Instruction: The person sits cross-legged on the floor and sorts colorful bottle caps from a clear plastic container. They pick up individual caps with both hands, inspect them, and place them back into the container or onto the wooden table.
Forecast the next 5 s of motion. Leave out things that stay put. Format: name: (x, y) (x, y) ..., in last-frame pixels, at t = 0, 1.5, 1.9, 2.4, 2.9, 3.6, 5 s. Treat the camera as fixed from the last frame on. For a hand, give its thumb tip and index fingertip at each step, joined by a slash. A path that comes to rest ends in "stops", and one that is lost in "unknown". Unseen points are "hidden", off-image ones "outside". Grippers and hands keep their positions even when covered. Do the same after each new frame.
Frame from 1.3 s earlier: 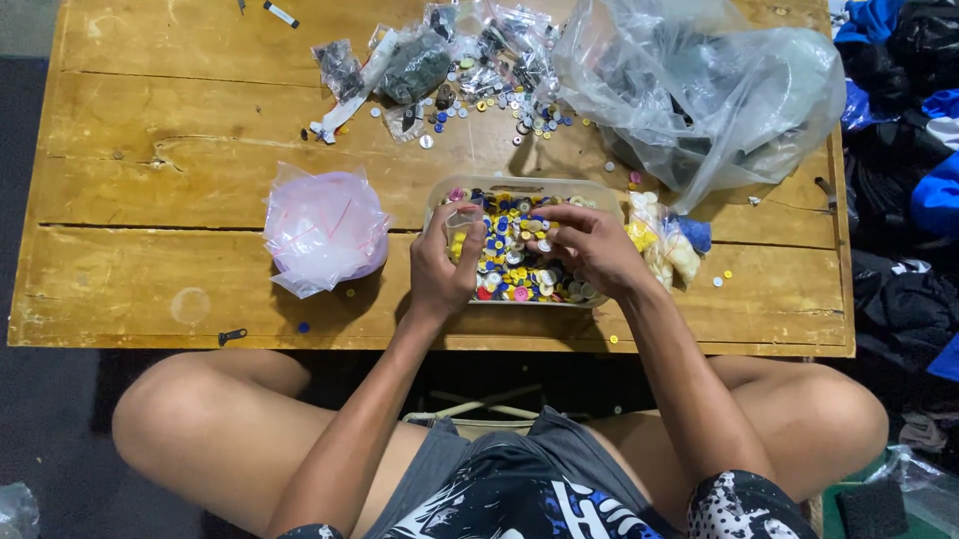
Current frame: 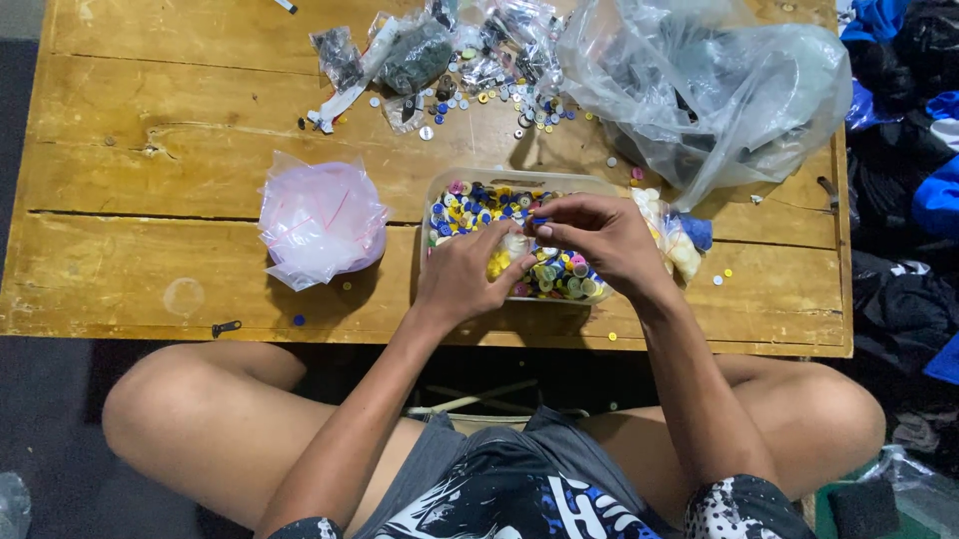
left hand: (527, 263)/(518, 230) (526, 259)/(519, 229) (529, 266)/(520, 236) (526, 266)/(515, 231) (529, 265)/(517, 236) (529, 265)/(518, 235) (515, 269)/(499, 236)
right hand: (538, 230)/(537, 207) (553, 220)/(549, 202) (540, 238)/(531, 220) (553, 211)/(550, 191) (577, 213)/(559, 180) (556, 230)/(542, 218) (537, 255)/(481, 213)

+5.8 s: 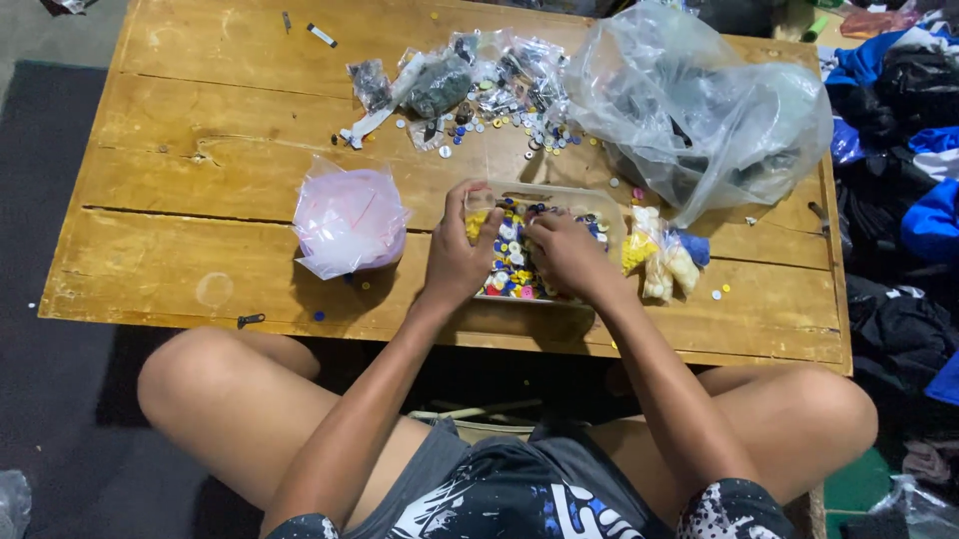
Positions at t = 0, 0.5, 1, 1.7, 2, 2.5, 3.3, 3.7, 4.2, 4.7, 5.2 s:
small clear bag of yellow buttons: (478, 220) (471, 216) (468, 220) (489, 234) stops
left hand: (503, 209)/(485, 181) (498, 204)/(483, 182) (488, 208)/(480, 191) (513, 234)/(503, 212) (513, 240)/(505, 218) stops
right hand: (535, 250)/(523, 235) (514, 240)/(502, 212) (531, 238)/(525, 217) (546, 245)/(547, 232) (553, 251)/(547, 238) (554, 240)/(546, 228) (550, 234)/(540, 215) (575, 238)/(552, 211) (537, 229)/(537, 214) (542, 236)/(538, 222) (540, 234)/(542, 225)

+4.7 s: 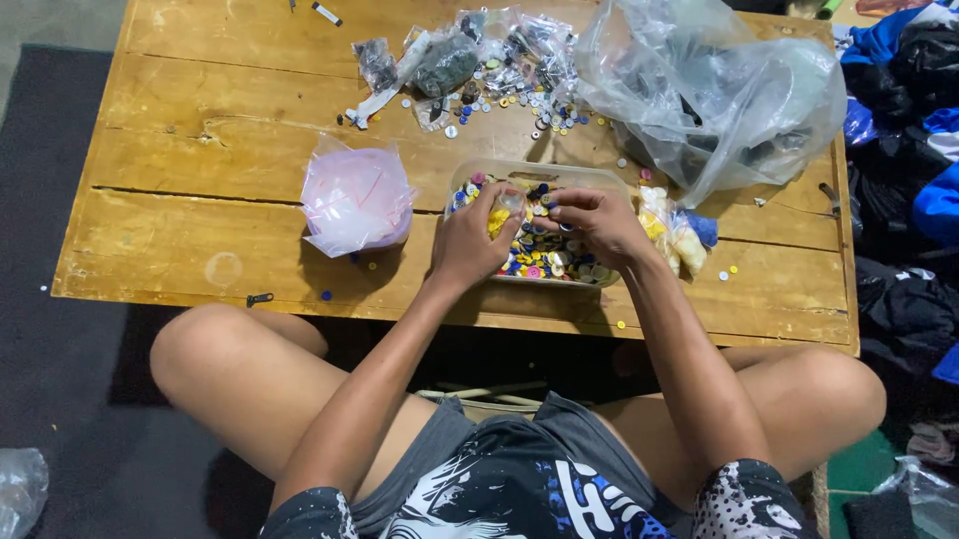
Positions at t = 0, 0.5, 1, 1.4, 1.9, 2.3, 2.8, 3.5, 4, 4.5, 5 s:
small clear bag of yellow buttons: (502, 214) (500, 214) (503, 214) (503, 213) (502, 214) (505, 216) (520, 233) stops
left hand: (518, 221)/(515, 194) (517, 221)/(514, 192) (519, 222)/(516, 193) (518, 222)/(515, 193) (518, 222)/(516, 194) (519, 224)/(517, 194) (536, 241)/(527, 208) (535, 244)/(527, 210) (545, 243)/(524, 222) (552, 256)/(523, 232) (529, 249)/(517, 226)
right hand: (549, 213)/(546, 199) (547, 210)/(549, 201) (569, 216)/(550, 187) (557, 214)/(545, 186) (551, 206)/(546, 189) (568, 213)/(549, 186) (555, 213)/(542, 185) (545, 213)/(538, 192) (550, 205)/(541, 184) (546, 212)/(531, 188) (539, 214)/(524, 188)

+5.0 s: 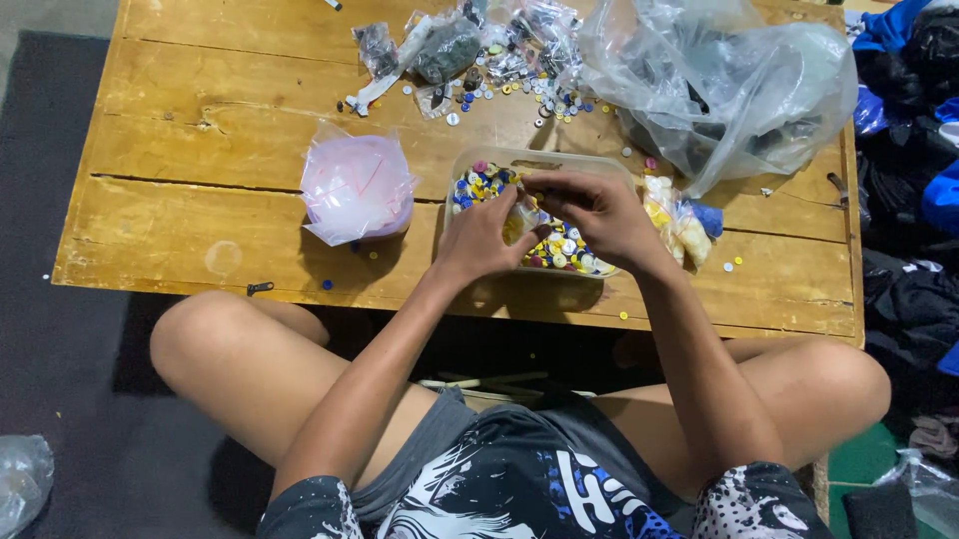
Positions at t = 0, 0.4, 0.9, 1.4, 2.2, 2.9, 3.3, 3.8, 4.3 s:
small clear bag of yellow buttons: (518, 223) (519, 223) (518, 221) (519, 222) (497, 204) stops
left hand: (531, 239)/(519, 215) (542, 236)/(527, 211) (545, 236)/(532, 209) (528, 243)/(507, 224) (528, 197)/(513, 180) (530, 199)/(516, 186) stops
right hand: (542, 202)/(527, 176) (555, 193)/(536, 169) (579, 180)/(561, 161) (530, 212)/(510, 164) (534, 242)/(517, 220) (570, 189)/(549, 172) (577, 193)/(568, 178) (513, 232)/(512, 192) (564, 199)/(554, 188)

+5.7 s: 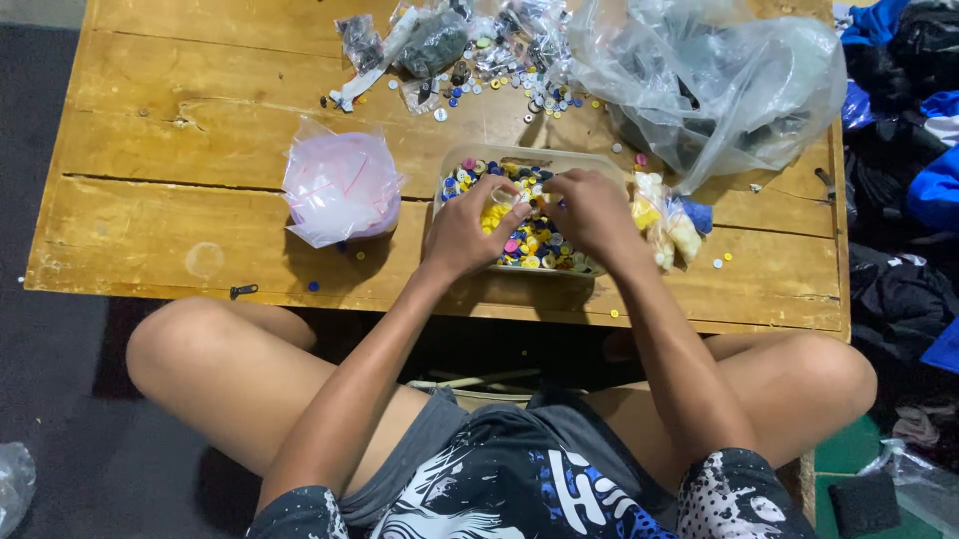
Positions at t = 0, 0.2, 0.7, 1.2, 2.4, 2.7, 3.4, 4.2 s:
left hand: (527, 212)/(517, 194) (528, 212)/(519, 192) (523, 220)/(513, 198) (518, 219)/(508, 194) (523, 234)/(515, 200) (523, 238)/(518, 203) (527, 221)/(519, 199) (527, 221)/(516, 200)
right hand: (546, 208)/(540, 193) (532, 217)/(520, 205) (559, 191)/(546, 182) (543, 196)/(543, 185) (554, 188)/(554, 177) (571, 194)/(559, 168) (554, 187)/(536, 168) (546, 201)/(544, 191)

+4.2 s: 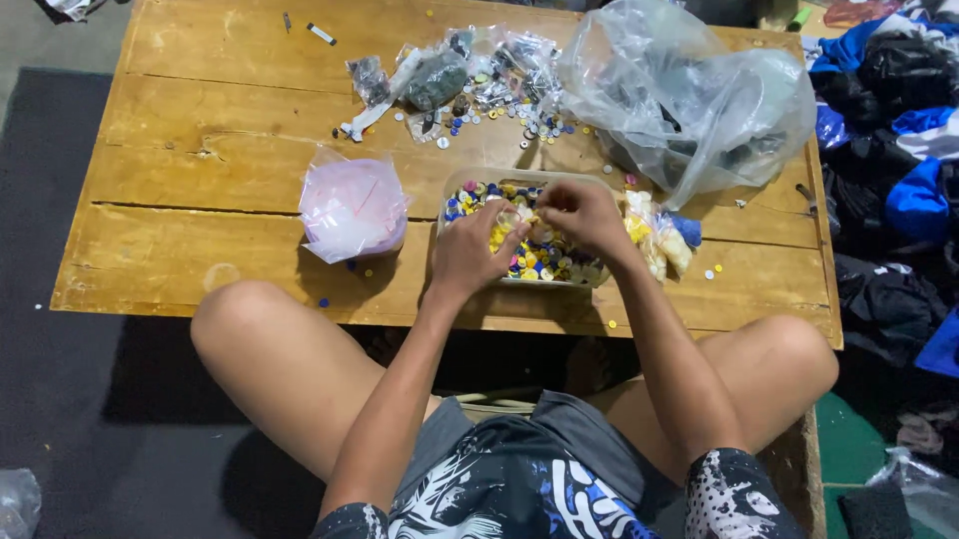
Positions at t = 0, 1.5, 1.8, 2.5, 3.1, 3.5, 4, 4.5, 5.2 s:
small clear bag of yellow buttons: (505, 229) (482, 222) (486, 223) (485, 224) (485, 222) (486, 222) (492, 226) (499, 234) (503, 240)
left hand: (523, 232)/(513, 214) (505, 205)/(499, 204) (512, 209)/(502, 209) (512, 211)/(502, 208) (514, 210)/(500, 203) (512, 211)/(501, 204) (516, 217)/(505, 213) (521, 228)/(509, 219) (524, 239)/(514, 227)
right hand: (541, 216)/(539, 207) (520, 248)/(517, 236) (532, 225)/(518, 202) (545, 209)/(526, 195) (507, 235)/(500, 227) (545, 202)/(527, 198) (539, 216)/(528, 203) (557, 216)/(547, 203) (565, 221)/(551, 209)

